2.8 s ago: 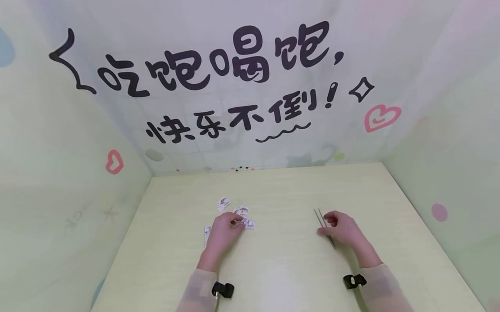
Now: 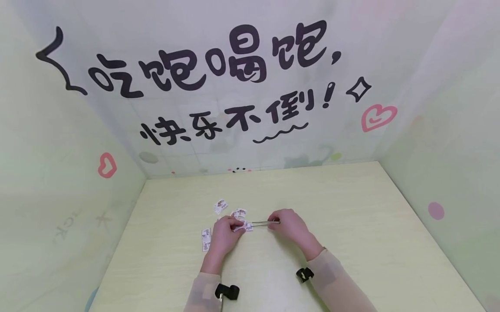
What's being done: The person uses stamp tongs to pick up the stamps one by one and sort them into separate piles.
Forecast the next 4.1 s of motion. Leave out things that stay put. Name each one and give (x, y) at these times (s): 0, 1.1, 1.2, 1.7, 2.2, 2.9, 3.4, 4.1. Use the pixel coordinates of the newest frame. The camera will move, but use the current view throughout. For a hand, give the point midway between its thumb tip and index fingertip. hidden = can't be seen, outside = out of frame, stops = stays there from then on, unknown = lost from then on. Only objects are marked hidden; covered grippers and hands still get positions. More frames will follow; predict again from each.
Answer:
metal stamp tongs: (264, 224) (263, 226) (263, 226) (262, 225) (264, 227) (285, 223) (283, 226) (281, 220)
small white printed stamp: (248, 226) (248, 227) (248, 227) (249, 226) (249, 227) (269, 219) stops
left hand: (236, 226) (236, 226) (236, 226) (236, 226) (236, 226) (245, 223) (258, 220) (258, 222)
right hand: (260, 224) (259, 227) (259, 227) (259, 228) (262, 229) (282, 226) (281, 230) (276, 222)

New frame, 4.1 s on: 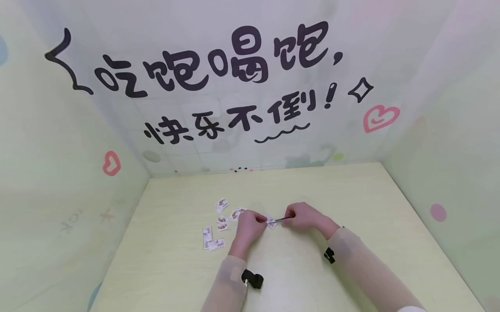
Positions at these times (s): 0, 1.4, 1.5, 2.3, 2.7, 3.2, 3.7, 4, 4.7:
metal stamp tongs: (282, 219) (284, 226) (284, 225) (286, 225) (291, 222) (301, 217) (320, 206) (332, 203) (338, 196)
small white printed stamp: (271, 222) (274, 224) (274, 224) (275, 223) (280, 220) (287, 215) (307, 206) (320, 200) (327, 194)
left hand: (259, 222) (264, 224) (264, 225) (264, 223) (255, 219) (234, 223) stops
right hand: (277, 221) (280, 228) (280, 228) (282, 227) (287, 224) (296, 218) (316, 209) (327, 204) (333, 198)

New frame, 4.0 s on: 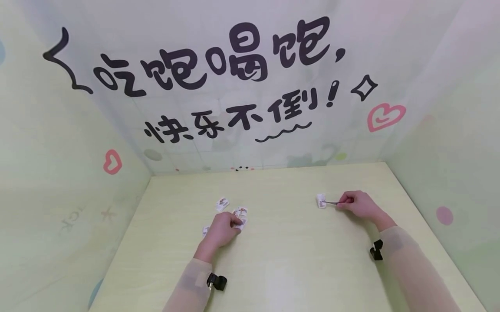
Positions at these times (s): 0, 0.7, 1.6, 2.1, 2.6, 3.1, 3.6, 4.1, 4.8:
metal stamp tongs: (334, 204) (340, 197) (340, 195) (341, 196) (346, 196) (321, 198) (274, 213) (260, 219) (257, 220)
right hand: (329, 205) (335, 199) (334, 199) (336, 199) (340, 199) (316, 201) (270, 215) (256, 221) (252, 224)

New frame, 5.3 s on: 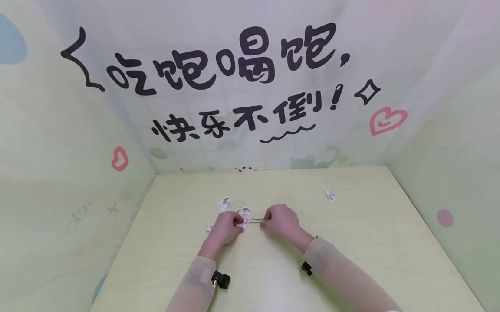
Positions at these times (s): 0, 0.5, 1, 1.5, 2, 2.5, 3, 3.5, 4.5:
metal stamp tongs: (259, 220) (258, 222) (256, 222) (255, 223) (274, 225) (280, 228) (282, 230) (281, 231) (283, 225)
small white printed stamp: (245, 223) (245, 223) (244, 223) (244, 223) (262, 229) (268, 234) (270, 233) (269, 230) (274, 233)
left hand: (236, 225) (236, 225) (236, 225) (236, 225) (249, 222) (261, 229) (260, 229) (258, 229) (263, 231)
right hand: (254, 224) (253, 226) (252, 225) (252, 225) (271, 226) (278, 227) (278, 232) (279, 232) (281, 222)

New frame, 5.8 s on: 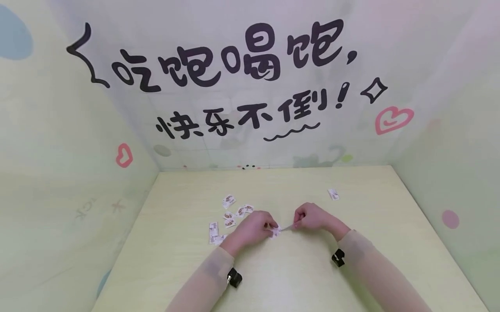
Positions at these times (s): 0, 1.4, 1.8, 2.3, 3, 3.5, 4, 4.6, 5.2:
metal stamp tongs: (287, 228) (287, 231) (287, 231) (287, 231) (293, 228) (299, 227) (337, 213) (335, 216) (332, 218)
small white printed stamp: (276, 231) (275, 228) (275, 228) (275, 229) (281, 226) (285, 225) (319, 220) stops
left hand: (267, 230) (267, 231) (267, 231) (249, 226) (216, 240) (216, 240) (216, 241) (216, 241) (223, 233)
right hand: (286, 225) (285, 233) (285, 233) (285, 233) (292, 231) (297, 228) (334, 216) (332, 217) (329, 219)

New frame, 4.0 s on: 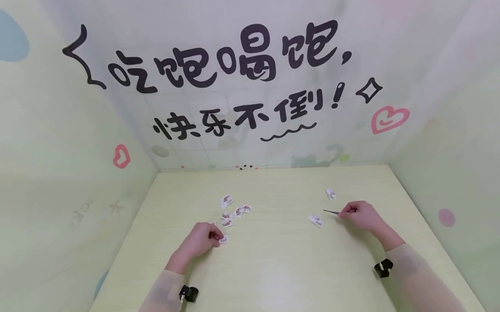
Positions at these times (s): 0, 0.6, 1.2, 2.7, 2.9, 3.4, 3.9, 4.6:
metal stamp tongs: (334, 212) (331, 215) (329, 217) (328, 221) (328, 221) (328, 220) (330, 218) (338, 209)
small white printed stamp: (316, 220) (316, 220) (316, 220) (317, 222) (317, 222) (316, 221) (316, 214) (326, 205)
left hand: (213, 241) (213, 241) (221, 234) (305, 222) (305, 221) (303, 221) (282, 216) (223, 232)

